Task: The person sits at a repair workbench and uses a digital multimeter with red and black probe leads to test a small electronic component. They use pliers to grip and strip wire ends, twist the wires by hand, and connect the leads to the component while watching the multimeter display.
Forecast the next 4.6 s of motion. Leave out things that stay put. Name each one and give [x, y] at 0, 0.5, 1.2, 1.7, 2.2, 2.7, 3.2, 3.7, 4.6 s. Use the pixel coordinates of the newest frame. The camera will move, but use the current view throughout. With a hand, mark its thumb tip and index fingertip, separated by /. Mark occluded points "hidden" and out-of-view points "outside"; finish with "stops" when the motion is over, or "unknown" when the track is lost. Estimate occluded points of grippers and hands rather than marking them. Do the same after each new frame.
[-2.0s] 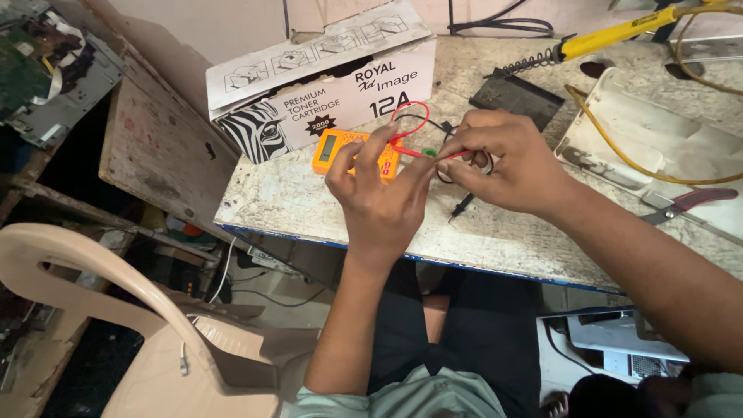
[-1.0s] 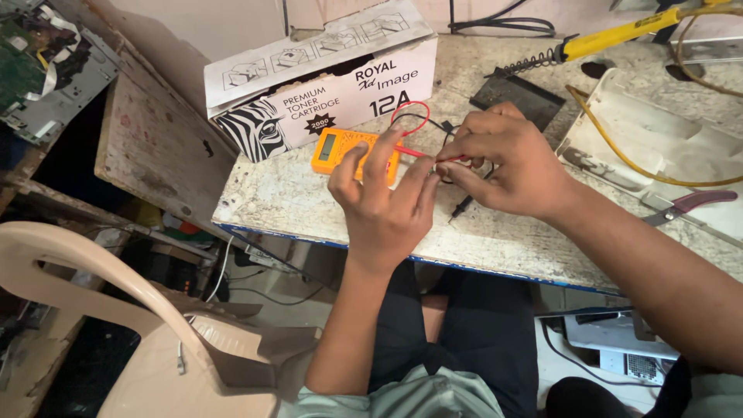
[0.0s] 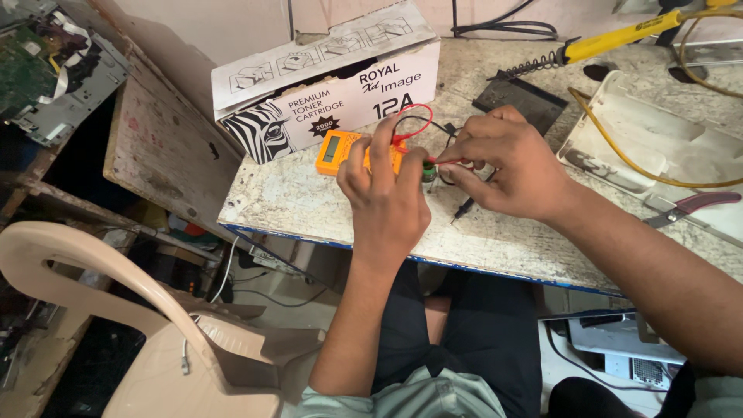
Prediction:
red multimeter probe lead: [427, 159] [419, 157] [423, 159] [421, 158] [434, 173] stops

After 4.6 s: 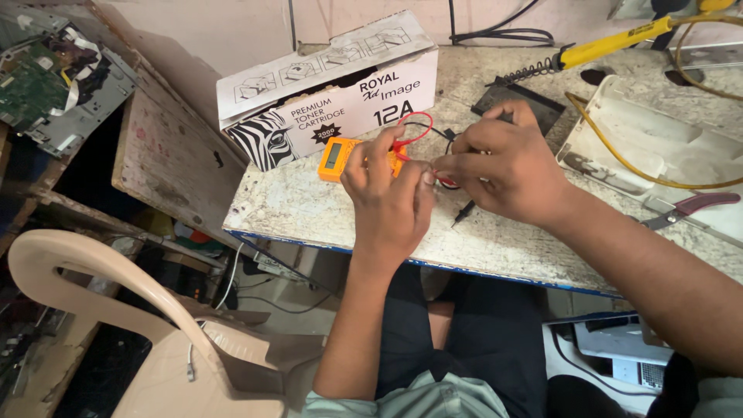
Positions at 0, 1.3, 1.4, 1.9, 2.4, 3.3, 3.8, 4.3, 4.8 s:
left hand: [428, 177]/[425, 171] [418, 179]/[421, 171] [418, 173]/[420, 166] [426, 174]/[416, 169] [425, 174]/[419, 168] [435, 177]/[402, 154] [430, 176]/[425, 167] [425, 172]/[418, 175] [433, 184]/[422, 165]

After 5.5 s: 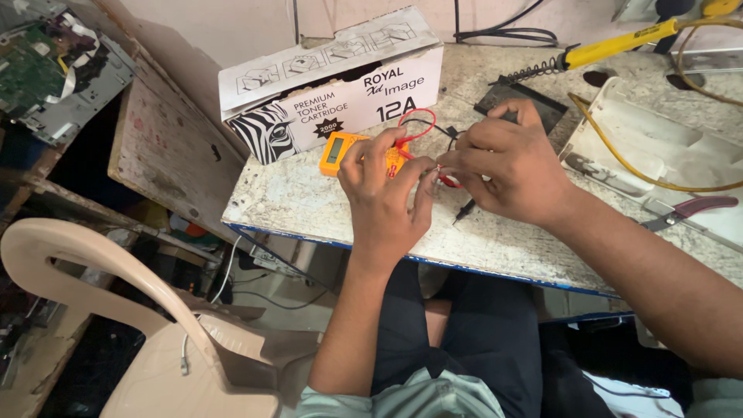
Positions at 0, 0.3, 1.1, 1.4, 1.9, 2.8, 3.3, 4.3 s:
left hand: [433, 178]/[429, 166] [430, 176]/[426, 167] [426, 183]/[421, 167] [425, 180]/[420, 172] [416, 179]/[392, 152] [426, 174]/[416, 160] [426, 174]/[417, 161] [415, 175]/[416, 162]

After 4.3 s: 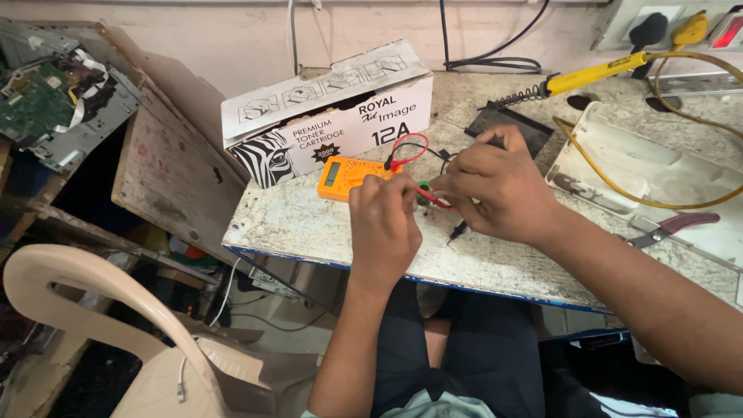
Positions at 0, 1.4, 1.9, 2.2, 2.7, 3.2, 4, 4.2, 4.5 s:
left hand: [410, 196]/[411, 184] [422, 194]/[420, 178] [421, 195]/[417, 170] [420, 195]/[417, 167] [417, 194]/[417, 171] [390, 187]/[381, 162] [419, 194]/[411, 174] [417, 194]/[414, 174] [416, 195]/[419, 173]

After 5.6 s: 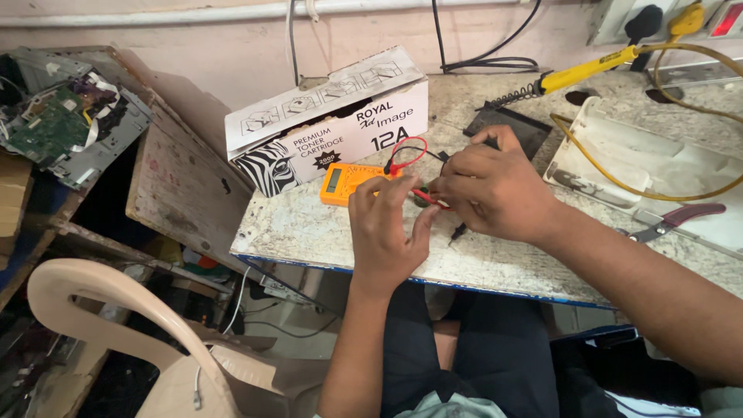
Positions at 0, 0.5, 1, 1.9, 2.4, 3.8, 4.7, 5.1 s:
left hand: [434, 207]/[414, 173] [424, 198]/[415, 176] [419, 199]/[416, 175] [418, 199]/[407, 180] [415, 197]/[407, 178] [423, 200]/[409, 182] [418, 199]/[414, 171] [417, 199]/[413, 174]

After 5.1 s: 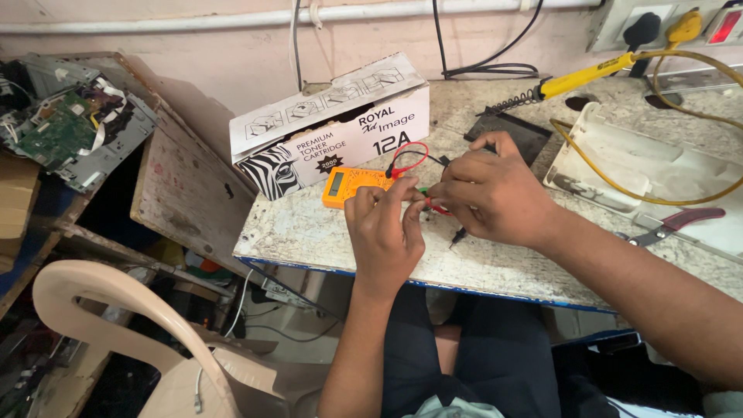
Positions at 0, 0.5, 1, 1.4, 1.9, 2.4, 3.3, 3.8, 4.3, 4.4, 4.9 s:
small red LED: hidden hidden hidden hidden [418, 243] [418, 243] [413, 202] [423, 203] stops
thin black cable with stripped ends: [433, 197] [435, 197] [435, 198] [435, 198] [437, 198] [445, 175] [439, 198] stops
left hand: [418, 202]/[414, 178] [410, 193]/[393, 170] [428, 203]/[419, 182] [423, 203]/[420, 182] [395, 196]/[390, 181] [397, 247]/[417, 236] [412, 202]/[406, 183] [416, 208]/[414, 198] stops
right hand: [451, 203]/[438, 202] [452, 201]/[438, 199] [452, 201]/[442, 200] [454, 202]/[442, 199] [457, 206]/[437, 199] [459, 179]/[448, 177] [452, 201]/[440, 195] [455, 199]/[433, 189] stops

